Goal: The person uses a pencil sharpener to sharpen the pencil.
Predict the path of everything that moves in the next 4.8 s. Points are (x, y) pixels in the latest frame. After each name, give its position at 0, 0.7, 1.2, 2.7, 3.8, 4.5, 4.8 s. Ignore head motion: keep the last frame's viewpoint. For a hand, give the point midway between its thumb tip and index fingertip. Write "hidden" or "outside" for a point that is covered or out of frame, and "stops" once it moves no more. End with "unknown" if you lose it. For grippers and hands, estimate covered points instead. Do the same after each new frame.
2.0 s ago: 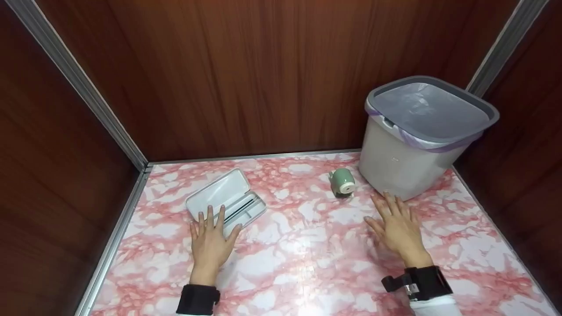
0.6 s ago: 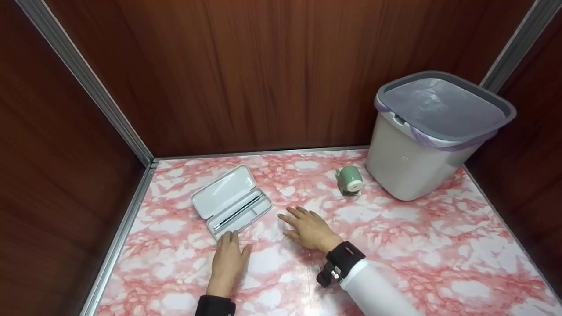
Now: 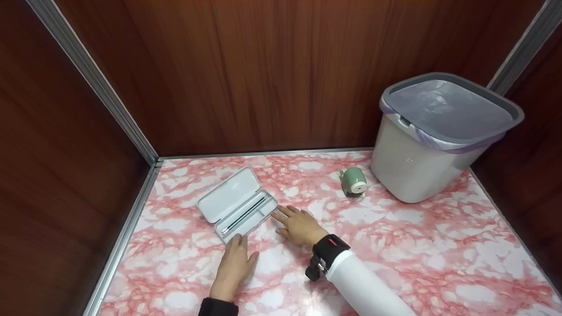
white hinged pencil case: (237, 205) (245, 206) (249, 207) (252, 215) stops
teal pencil: (247, 217) (254, 218) (254, 218) (255, 230) stops
left hand: (256, 241) (258, 247) (253, 244) (254, 251) (259, 235) (257, 230) (258, 229)
right hand: (278, 219) (280, 222) (278, 228) (276, 249) (339, 191) (350, 176) (349, 181)

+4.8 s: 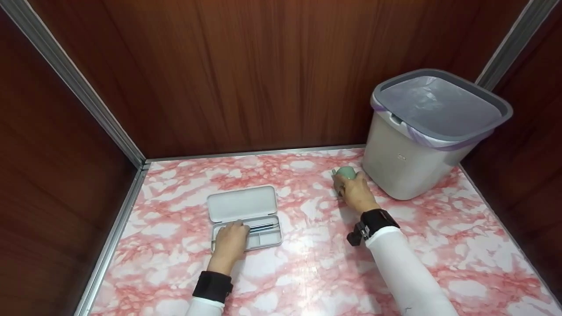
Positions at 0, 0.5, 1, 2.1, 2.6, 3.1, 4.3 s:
green crank pencil sharpener: (346, 178) (342, 188) (342, 195) (345, 208) (342, 219) (339, 232) (335, 237)
teal pencil: (249, 231) (247, 227) (249, 225) (250, 223) (259, 228) (283, 241) (297, 240)
left hand: (250, 231) (251, 226) (249, 224) (253, 222) (260, 227) (283, 238) (300, 240)
right hand: (341, 180) (338, 189) (340, 199) (350, 206) (341, 219) (338, 232) (335, 236)

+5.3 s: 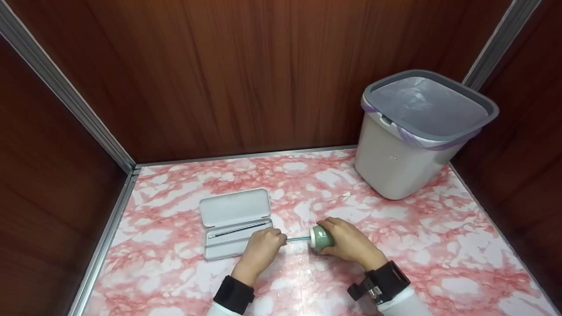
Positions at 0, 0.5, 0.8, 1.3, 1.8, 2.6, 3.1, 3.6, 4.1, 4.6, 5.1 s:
left hand: (289, 241) (290, 240) (295, 238) (298, 238) (298, 236) (298, 236) (295, 235) (304, 230) (335, 233) (334, 234) (334, 238)
right hand: (323, 234) (322, 236) (322, 235) (322, 236) (322, 237) (323, 238) (323, 240) (333, 228) (346, 227) stops

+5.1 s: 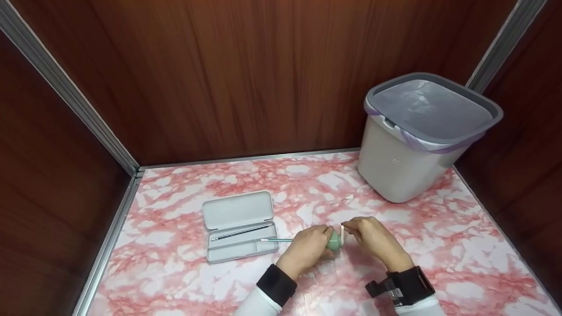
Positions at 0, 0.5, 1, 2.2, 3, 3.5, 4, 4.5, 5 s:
right hand: (347, 226) (348, 226) (346, 233) (352, 257) (351, 237) (345, 224) (344, 231) (351, 244) (351, 256)

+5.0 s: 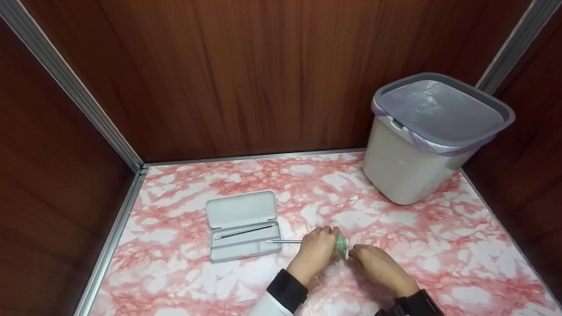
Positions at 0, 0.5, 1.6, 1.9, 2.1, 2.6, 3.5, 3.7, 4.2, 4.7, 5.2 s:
right hand: (355, 258) (356, 253) (353, 233) (353, 241) (352, 246) (356, 256) (352, 227) (351, 229) (356, 250) (361, 255) (355, 229)

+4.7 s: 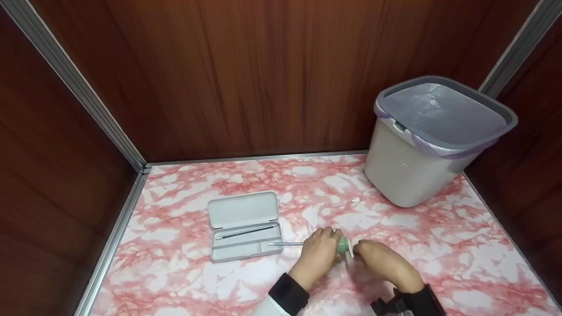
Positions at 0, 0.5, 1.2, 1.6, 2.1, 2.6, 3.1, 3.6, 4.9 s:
right hand: (362, 257) (356, 231) (357, 246) (357, 256) (360, 253) (354, 229) (353, 237) (358, 258) (355, 232)

